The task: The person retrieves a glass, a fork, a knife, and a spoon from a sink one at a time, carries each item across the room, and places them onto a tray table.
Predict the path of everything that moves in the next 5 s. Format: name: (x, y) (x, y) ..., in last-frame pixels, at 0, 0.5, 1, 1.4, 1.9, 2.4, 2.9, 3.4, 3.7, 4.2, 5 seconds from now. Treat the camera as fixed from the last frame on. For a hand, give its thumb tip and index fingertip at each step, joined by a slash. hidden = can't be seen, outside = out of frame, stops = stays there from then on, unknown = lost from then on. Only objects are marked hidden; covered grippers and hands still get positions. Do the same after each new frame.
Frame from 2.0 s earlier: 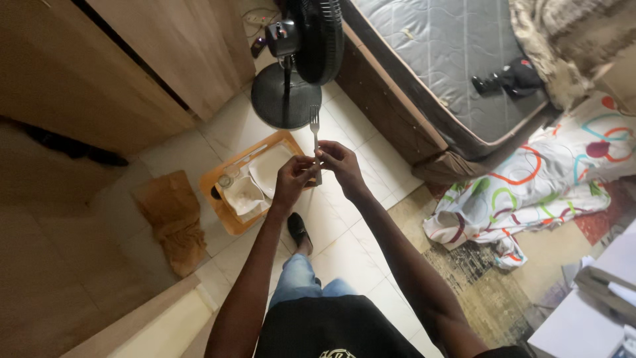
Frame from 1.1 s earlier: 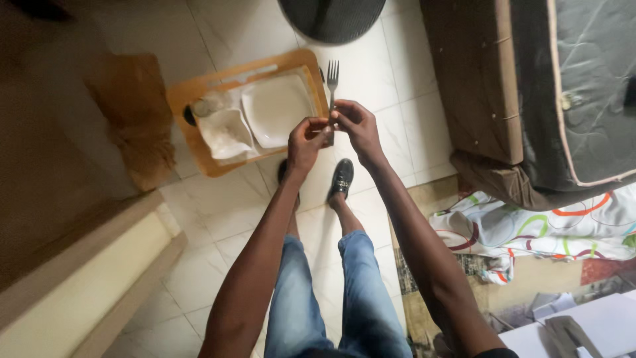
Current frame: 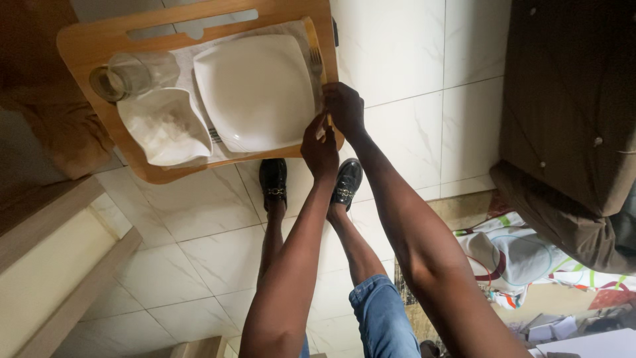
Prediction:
left hand: (330, 126)/(323, 113) (333, 128)/(323, 113) (352, 129)/(329, 111) (313, 96)/(312, 77) unknown
right hand: (330, 98)/(325, 90) (325, 97)/(324, 93) (329, 94)/(329, 93) (365, 67)/(355, 58) unknown

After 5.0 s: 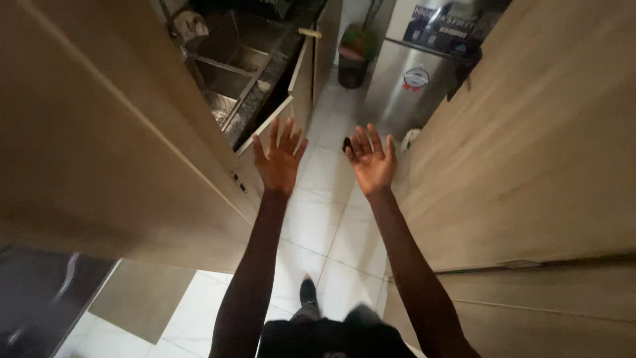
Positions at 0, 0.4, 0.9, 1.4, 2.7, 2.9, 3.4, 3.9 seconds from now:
kitchen knife with tan handle: (300, 31) (300, 31) (300, 31) (300, 31) (300, 31) (300, 31) (291, 40) (289, 38)
left hand: (255, 138)/(277, 118) (249, 106)/(268, 89) (238, 76)/(246, 59) (211, 74)/(216, 60) (241, 28)/(249, 28) (265, 32)/(267, 37) (296, 50)/(299, 52) (301, 50)/(301, 55)
right hand: (390, 137)/(371, 127) (368, 98)/(350, 92) (331, 41)/(312, 42) (282, 31)/(265, 35) (295, 8)/(286, 15) (302, 22)/(301, 27) (309, 49)/(310, 39) (304, 42)/(305, 38)

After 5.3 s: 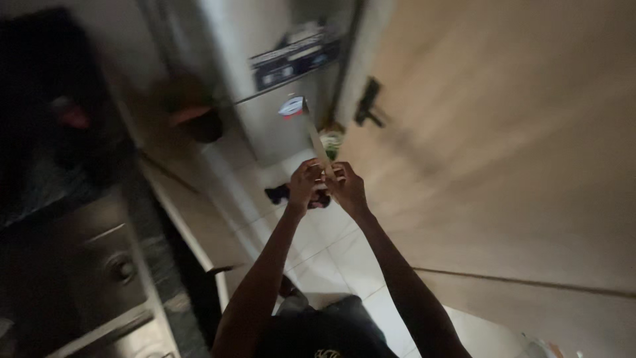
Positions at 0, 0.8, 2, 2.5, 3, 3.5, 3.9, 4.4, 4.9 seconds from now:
kitchen knife with tan handle: (316, 142) (518, 187) outside outside outside outside outside outside outside
left hand: (318, 167)/(320, 159) (503, 213)/(504, 205) outside outside outside outside outside outside outside
right hand: (324, 177)/(332, 166) (509, 227)/(520, 219) outside outside outside outside outside outside outside

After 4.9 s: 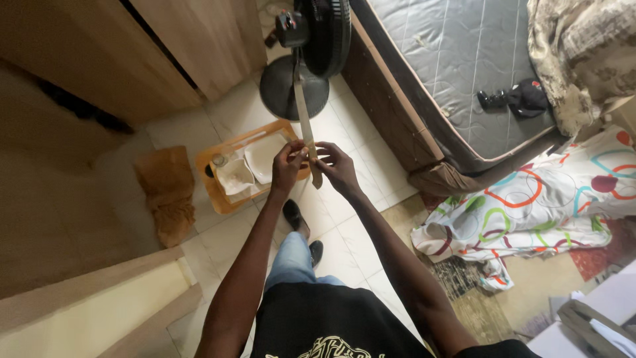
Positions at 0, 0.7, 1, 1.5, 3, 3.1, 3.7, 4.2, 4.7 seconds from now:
kitchen knife with tan handle: (306, 127) (304, 125) (302, 133) (296, 144) (292, 149) (292, 149) (291, 150) (291, 150) hidden
left hand: (305, 149)/(305, 143) (306, 146)/(305, 142) (307, 152)/(304, 150) (307, 165)/(302, 159) (303, 157)/(299, 159) (303, 157)/(303, 162) (293, 157)/(293, 160) (254, 112)/(259, 99) (180, 123)/(180, 98)
right hand: (313, 160)/(316, 144) (307, 147)/(313, 134) (308, 152)/(312, 143) (305, 159)/(307, 153) (301, 164)/(303, 161) (301, 164)/(302, 162) (309, 161)/(306, 155) (317, 88)/(303, 90) (263, 55)/(240, 61)

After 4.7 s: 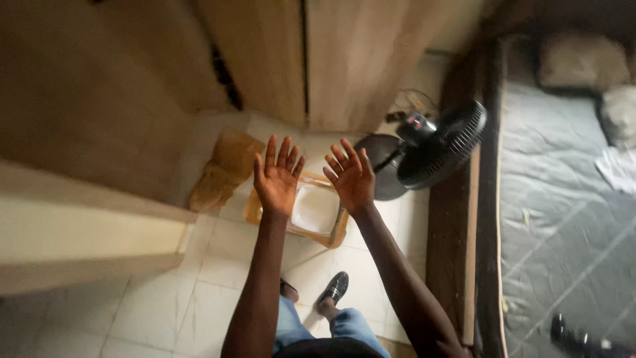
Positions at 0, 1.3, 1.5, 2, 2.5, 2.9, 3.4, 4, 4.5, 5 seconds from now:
left hand: (256, 156)/(273, 136) outside outside outside outside outside outside outside outside outside
right hand: (364, 151)/(342, 140) outside outside outside outside outside outside outside outside outside

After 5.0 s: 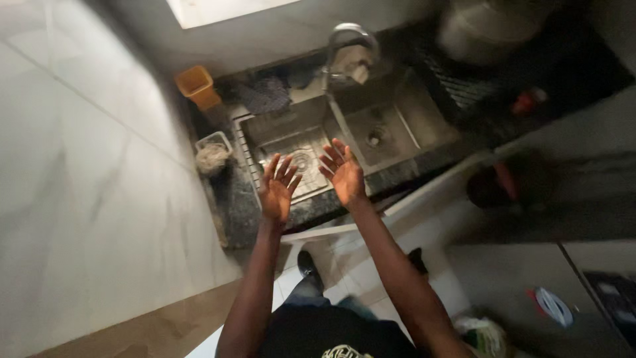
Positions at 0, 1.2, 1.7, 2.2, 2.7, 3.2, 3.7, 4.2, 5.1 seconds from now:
silver metal spoon: hidden (268, 173) (268, 175) (270, 169) (277, 147) (311, 124) (354, 136) (430, 186) outside
left hand: (265, 171)/(278, 156) (289, 187)/(279, 185) (287, 186)/(279, 182) (288, 185)/(272, 178) (277, 148)/(276, 149) (311, 124)/(312, 123) (355, 134)/(353, 134) (433, 186)/(430, 184) outside
right hand: (350, 150)/(335, 141) (258, 153)/(256, 146) (260, 158)/(258, 152) (260, 152)/(258, 152) (268, 124)/(266, 123) (320, 96)/(313, 98) (360, 145)/(357, 145) (424, 205)/(423, 202) outside

